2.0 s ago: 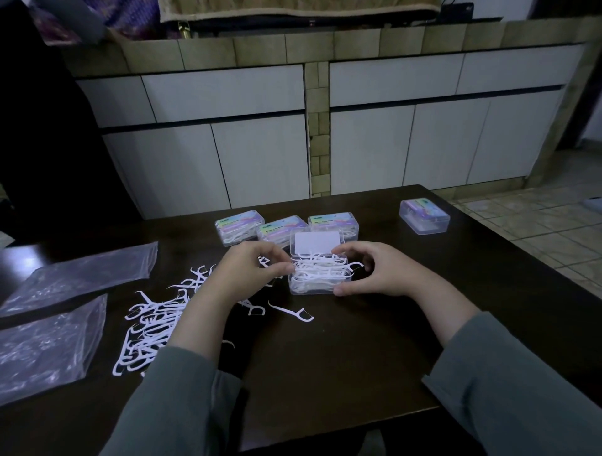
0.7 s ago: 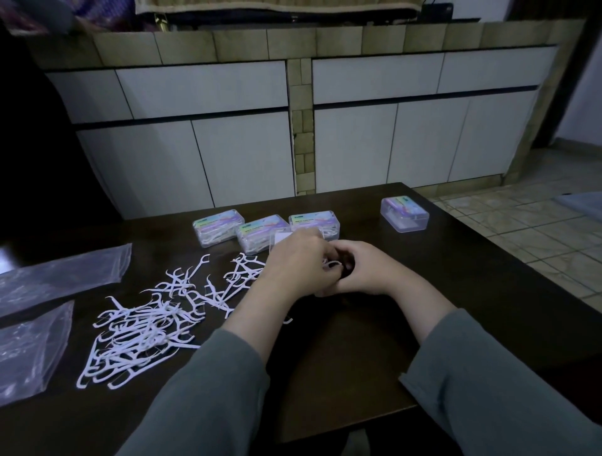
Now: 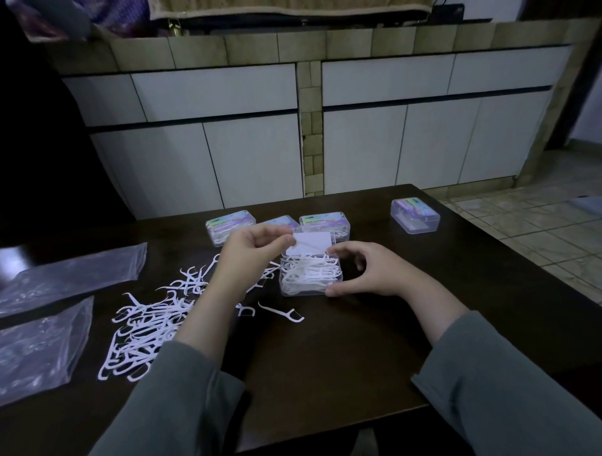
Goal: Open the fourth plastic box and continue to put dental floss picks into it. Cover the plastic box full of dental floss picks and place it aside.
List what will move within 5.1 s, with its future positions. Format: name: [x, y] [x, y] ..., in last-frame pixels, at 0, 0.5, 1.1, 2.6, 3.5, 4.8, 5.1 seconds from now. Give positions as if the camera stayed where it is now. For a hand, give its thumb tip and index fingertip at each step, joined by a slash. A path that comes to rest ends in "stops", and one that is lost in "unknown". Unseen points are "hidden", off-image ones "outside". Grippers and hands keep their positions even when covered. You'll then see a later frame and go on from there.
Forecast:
clear plastic floss box with pastel label: [309, 269] [310, 268] [312, 268] [315, 263] [310, 246] [299, 241] [299, 241]
clear plastic floss box with pastel label: [415, 215] [415, 215] [415, 215] [415, 215] [415, 215] [406, 228] [400, 261]
left hand: [293, 239]/[294, 234] [280, 236]/[277, 231] [300, 270]/[301, 263] [311, 275]/[312, 265] [311, 255]/[311, 239] [364, 276]/[353, 255] [366, 277]/[354, 256]
right hand: [326, 289]/[323, 248] [325, 290]/[328, 239] [322, 283]/[321, 244] [329, 274]/[326, 257] [334, 225]/[328, 209] [406, 242]/[412, 222] [408, 279]/[406, 250]

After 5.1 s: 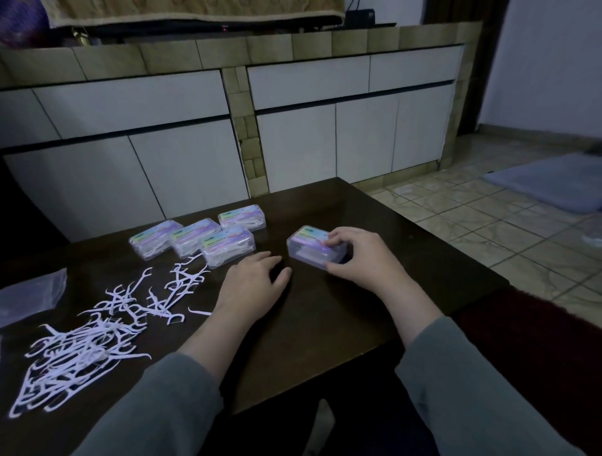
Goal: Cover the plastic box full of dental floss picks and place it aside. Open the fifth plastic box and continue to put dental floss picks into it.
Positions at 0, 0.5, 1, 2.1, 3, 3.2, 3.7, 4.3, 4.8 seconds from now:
clear plastic floss box with pastel label: [316, 247] [296, 263] [250, 272] [242, 274] [241, 277] [242, 278] [234, 273] [239, 271] [232, 273]
left hand: [290, 267]/[281, 250] [285, 274]/[277, 240] [250, 285]/[249, 250] [245, 277]/[237, 267] [247, 282]/[237, 273] [246, 282]/[237, 275] [206, 246]/[203, 251] [228, 270]/[220, 244] [197, 256]/[193, 235]
right hand: [327, 262]/[323, 237] [315, 281]/[311, 261] [274, 284]/[263, 247] [254, 289]/[247, 247] [254, 289]/[248, 246] [254, 289]/[248, 245] [253, 293]/[261, 251] [253, 289]/[250, 249] [232, 298]/[231, 247]

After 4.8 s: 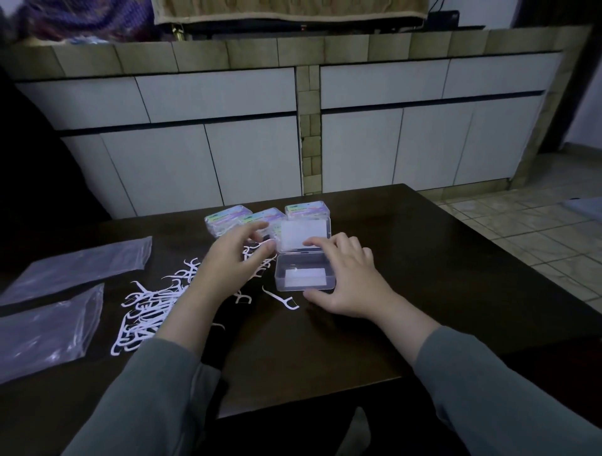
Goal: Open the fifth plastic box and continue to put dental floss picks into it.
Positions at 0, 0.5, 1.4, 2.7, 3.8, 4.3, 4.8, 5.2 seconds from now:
pile of white floss picks: [152, 310] [152, 310] [175, 297] [184, 302] [186, 307] [165, 305] stops
small bunch of white floss picks: hidden hidden hidden hidden [194, 279] [194, 246] [274, 211] [299, 222]
small bunch of white floss picks: hidden hidden hidden hidden hidden [231, 250] [300, 255] [310, 270]
left hand: [272, 242]/[269, 222] [186, 267]/[189, 254] [216, 272]/[225, 266] [215, 304]/[217, 277] [209, 281]/[204, 279] [200, 252]/[199, 251] [284, 217]/[285, 222] [309, 226]/[308, 225]
right hand: [300, 287]/[304, 239] [242, 266]/[241, 252] [248, 267]/[247, 265] [235, 290]/[231, 261] [247, 283]/[244, 268] [246, 245]/[242, 242] [310, 247]/[307, 242] [311, 254]/[321, 235]

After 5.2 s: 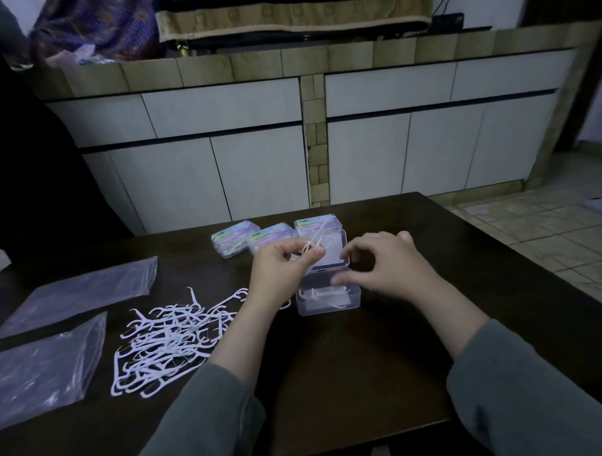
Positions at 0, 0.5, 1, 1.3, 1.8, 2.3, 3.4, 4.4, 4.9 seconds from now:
pile of white floss picks: [171, 343] [171, 343] [171, 343] [171, 343] [171, 343] [149, 350] [188, 323] [188, 331] [188, 331]
small bunch of white floss picks: [311, 241] [345, 286] [333, 270] [329, 293] hidden hidden hidden hidden hidden
small bunch of white floss picks: hidden hidden hidden hidden hidden hidden [157, 319] [181, 284] [255, 238]
small bunch of white floss picks: hidden hidden hidden hidden hidden hidden [232, 299] [240, 262] [309, 263]
left hand: [322, 245]/[320, 244] [335, 288]/[331, 275] [335, 273]/[339, 272] [326, 288]/[328, 286] [272, 296]/[270, 298] [144, 400]/[152, 308] [177, 319]/[172, 309] [188, 282]/[191, 288] [253, 240]/[256, 237]
right hand: [325, 277]/[335, 254] [332, 304]/[332, 262] [333, 301]/[333, 265] [330, 300]/[332, 261] [276, 309]/[275, 271] [165, 375]/[182, 295] [226, 291]/[224, 285] [241, 260]/[239, 260] [314, 260]/[312, 254]

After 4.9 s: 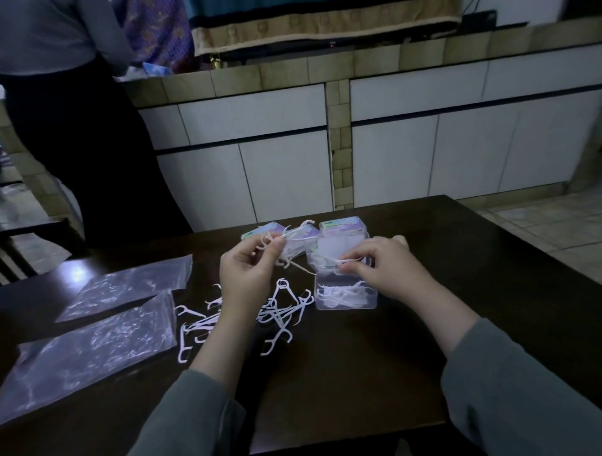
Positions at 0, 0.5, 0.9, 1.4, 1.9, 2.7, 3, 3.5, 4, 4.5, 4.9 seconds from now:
pile of white floss picks: [230, 320] [230, 320] [230, 320] [230, 320] [230, 320] [230, 320] [230, 320] [224, 320] [208, 318] [233, 319] [237, 316]
small bunch of white floss picks: [285, 237] [316, 244] [331, 280] [335, 284] [338, 291] [340, 291] [341, 290] [349, 290] [349, 290] hidden hidden
small bunch of white floss picks: [334, 262] [342, 290] hidden hidden hidden hidden hidden hidden hidden hidden hidden
left hand: [282, 239]/[285, 236] [317, 242]/[324, 242] [335, 279]/[338, 273] [341, 266]/[333, 259] [330, 286]/[330, 284] [337, 283]/[344, 280] [336, 284]/[341, 280] [229, 283]/[229, 287] [175, 333]/[200, 302] [206, 328]/[222, 298] [227, 325]/[241, 288]
right hand: [339, 260]/[336, 254] [344, 273]/[356, 249] [351, 299]/[355, 259] [349, 300]/[353, 259] [348, 299]/[353, 260] [348, 300]/[353, 260] [349, 300]/[354, 259] [246, 314]/[247, 295] [206, 308]/[236, 282] [233, 317]/[247, 286] [250, 312]/[252, 298]

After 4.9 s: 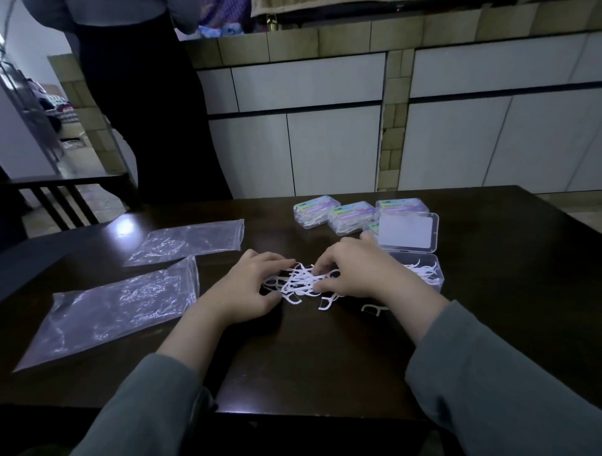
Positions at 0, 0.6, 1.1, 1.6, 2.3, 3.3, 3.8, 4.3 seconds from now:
pile of white floss picks: [301, 283] [313, 278] [337, 281] stops
small bunch of white floss picks: hidden [290, 270] [297, 247] [330, 238] [384, 229] [417, 272] [434, 278] [429, 262]
small bunch of white floss picks: hidden [329, 264] [341, 242] [394, 231] [405, 269] hidden hidden hidden
left hand: [283, 291]/[297, 257] [288, 271]/[291, 264] [281, 251]/[282, 246] [316, 241]/[316, 236] [371, 229]/[373, 225] [399, 260]/[405, 258] [435, 286]/[462, 257] [444, 266]/[454, 266]
right hand: [307, 281]/[308, 268] [320, 258]/[323, 256] [343, 237]/[341, 233] [401, 226]/[400, 218] [406, 256]/[403, 241] [424, 297]/[418, 246] [429, 295]/[416, 244] [426, 295]/[420, 239]

